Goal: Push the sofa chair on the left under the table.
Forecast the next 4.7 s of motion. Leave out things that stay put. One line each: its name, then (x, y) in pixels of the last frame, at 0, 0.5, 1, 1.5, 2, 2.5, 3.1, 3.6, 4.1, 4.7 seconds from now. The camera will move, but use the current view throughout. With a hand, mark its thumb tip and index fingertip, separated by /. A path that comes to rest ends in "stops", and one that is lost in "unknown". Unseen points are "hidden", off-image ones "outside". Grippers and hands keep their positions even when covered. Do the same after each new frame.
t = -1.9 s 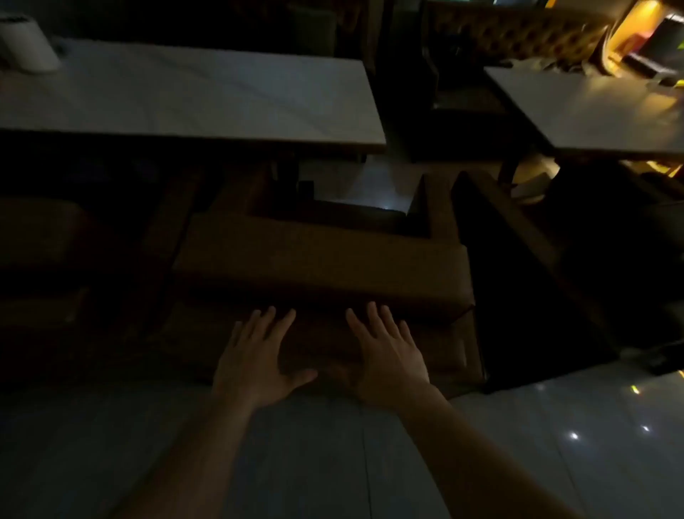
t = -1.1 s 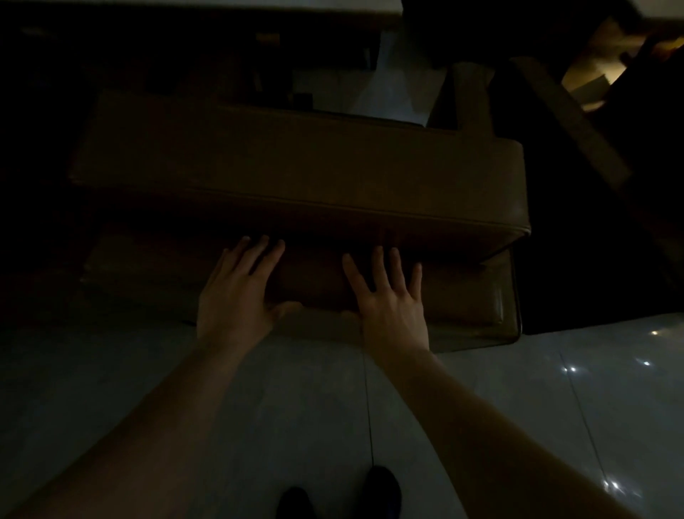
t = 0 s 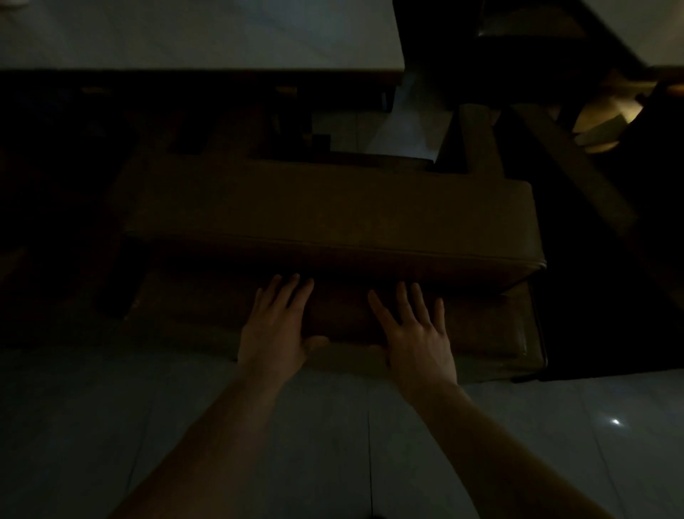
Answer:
brown leather sofa chair: (615, 235) (615, 235) (615, 235) (615, 235) (615, 235) (615, 235) (615, 235) outside outside outside
left hand: (325, 338)/(308, 281) (320, 319)/(289, 238) (560, 330)/(487, 135) unknown
right hand: (371, 339)/(374, 285) (367, 327)/(395, 259) (607, 350)/outside unknown

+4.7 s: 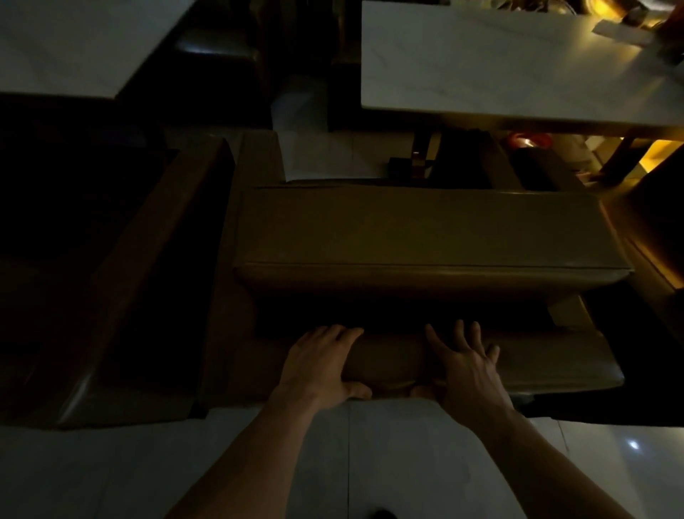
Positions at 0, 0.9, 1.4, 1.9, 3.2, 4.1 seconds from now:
brown leather sofa chair: (422, 262) (374, 258) stops
brown leather sofa chair: (654, 257) (654, 257) (654, 257) (654, 257) outside outside
left hand: (375, 388)/(364, 321) (441, 455)/(409, 325) outside outside outside outside
right hand: (409, 383)/(430, 316) (480, 450)/(519, 355) outside outside outside outside

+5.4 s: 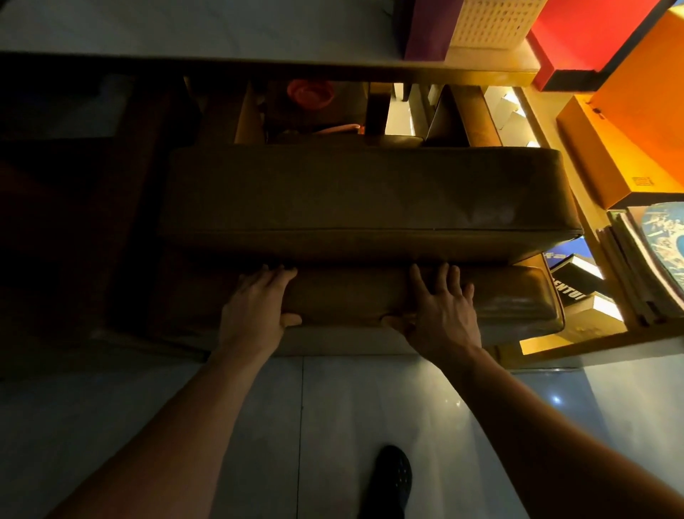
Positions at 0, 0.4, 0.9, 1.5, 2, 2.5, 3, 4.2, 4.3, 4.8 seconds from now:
brown leather sofa chair: (363, 219) (364, 222) (366, 222) (364, 215) (368, 219) (364, 214) (367, 219) (386, 233) stops
left hand: (301, 315)/(293, 265) (301, 325)/(292, 275) (298, 321)/(293, 271) (298, 315)/(287, 266) (301, 320)/(291, 270) (305, 321)/(292, 268) (304, 319)/(293, 267) (248, 368)/(229, 276) (206, 389)/(192, 284) outside
right hand: (382, 313)/(417, 260) (384, 324)/(419, 269) (380, 323)/(417, 268) (378, 317)/(415, 264) (382, 321)/(417, 268) (384, 323)/(421, 267) (381, 322)/(416, 267) (306, 354)/(358, 278) (275, 373)/(332, 288) outside

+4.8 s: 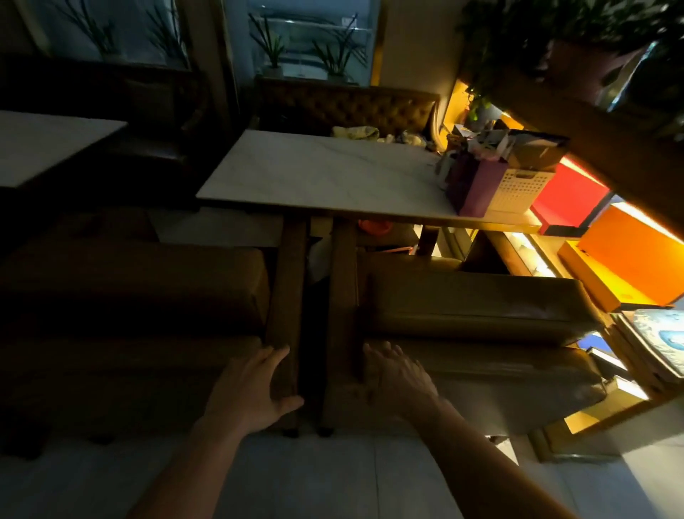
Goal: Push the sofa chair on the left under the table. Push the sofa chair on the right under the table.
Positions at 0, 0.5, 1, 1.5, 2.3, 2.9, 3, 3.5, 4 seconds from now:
brown leather sofa chair: (144, 316) (144, 316) (144, 316) (201, 304) (217, 300) (208, 282) (208, 282) (224, 287) (217, 277)
left hand: (306, 395)/(289, 340) (178, 386)/(162, 343) (89, 373)/(85, 336) (76, 369)/(84, 326) (72, 364)/(87, 326) (54, 349)/(70, 311) (56, 350)/(70, 311) (64, 359)/(77, 322) (65, 356)/(78, 318)
right hand: (348, 389)/(366, 340) (245, 387)/(257, 342) (184, 366)/(197, 329) (138, 371)/(163, 326) (132, 363)/(169, 326) (124, 356)/(149, 316) (131, 356)/(155, 318) (140, 362)/(167, 324) (143, 361)/(167, 322)

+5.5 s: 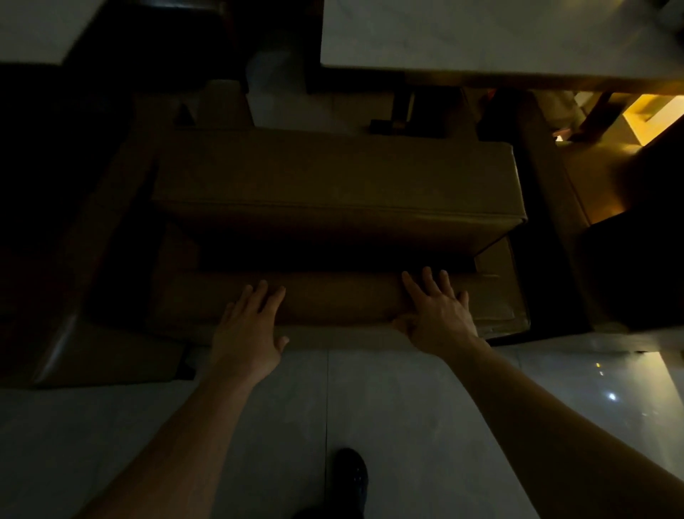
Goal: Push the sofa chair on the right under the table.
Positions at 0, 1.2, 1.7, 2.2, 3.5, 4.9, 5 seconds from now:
brown leather sofa chair: (64, 246) (64, 246) (64, 246) (64, 246) outside outside outside
brown leather sofa chair: (337, 209) (367, 216) stops
left hand: (288, 332)/(280, 280) outside outside outside outside outside outside
right hand: (392, 320)/(407, 267) outside outside outside outside outside outside

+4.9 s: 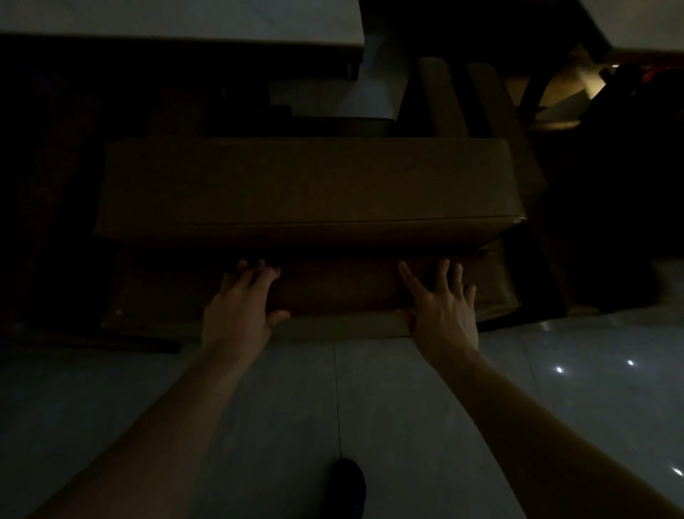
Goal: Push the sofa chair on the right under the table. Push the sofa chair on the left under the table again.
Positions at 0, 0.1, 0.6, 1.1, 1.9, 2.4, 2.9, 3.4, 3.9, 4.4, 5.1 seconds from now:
brown leather sofa chair: (310, 214) (311, 214) (337, 209) (326, 215) (306, 235) (295, 217) (296, 220) (296, 220) (280, 235) stops
left hand: (287, 312)/(277, 272) (287, 313)/(275, 269) (229, 318)/(206, 255) (225, 312)/(205, 261) (189, 348)/(172, 292) (183, 315)/(167, 262) (186, 317)/(169, 264) (187, 317)/(169, 265) (191, 336)/(166, 274) (151, 447)/(138, 326) outside/(463, 400)
right hand: (397, 307)/(408, 257) (392, 308)/(405, 256) (337, 311)/(360, 249) (340, 314)/(359, 255) (304, 336)/(330, 274) (303, 321)/(326, 264) (303, 321)/(324, 262) (304, 322)/(325, 264) (301, 345)/(318, 279) (239, 449)/(303, 348) outside/(672, 463)

